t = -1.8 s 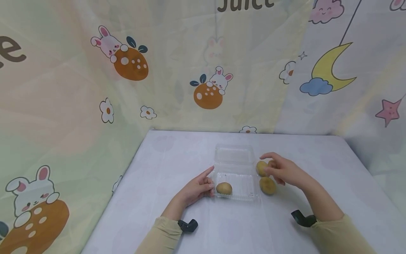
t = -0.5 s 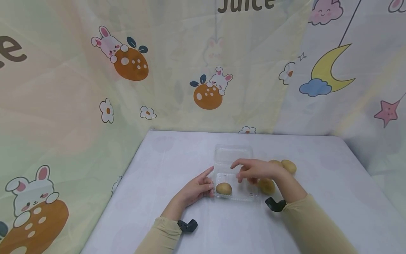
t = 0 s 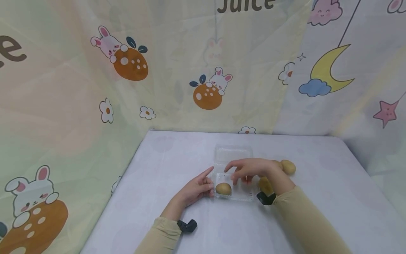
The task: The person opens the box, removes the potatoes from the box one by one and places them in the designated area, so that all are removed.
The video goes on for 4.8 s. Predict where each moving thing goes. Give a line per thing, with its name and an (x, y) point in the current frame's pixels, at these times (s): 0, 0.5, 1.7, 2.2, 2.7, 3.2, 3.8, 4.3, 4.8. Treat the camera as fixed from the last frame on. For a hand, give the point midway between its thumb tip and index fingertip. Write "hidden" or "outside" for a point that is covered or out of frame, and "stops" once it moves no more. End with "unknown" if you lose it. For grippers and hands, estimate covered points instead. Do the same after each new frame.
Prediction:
right hand: (230, 176) (225, 184) (226, 185) (224, 185) (223, 184) (224, 186) (223, 187) (223, 187) (224, 183)

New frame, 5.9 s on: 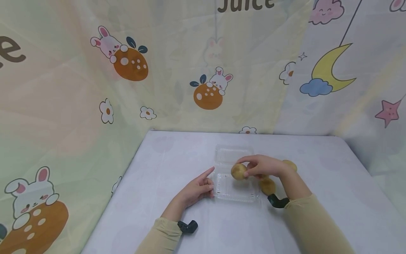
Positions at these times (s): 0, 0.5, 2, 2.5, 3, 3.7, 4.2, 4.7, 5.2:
yellow-brown potato: (239, 171) (249, 170) (281, 178) (283, 183) stops
right hand: (241, 171) (252, 171) (288, 178) (288, 183) (288, 183) (288, 183) (288, 182) (290, 179) (297, 169)

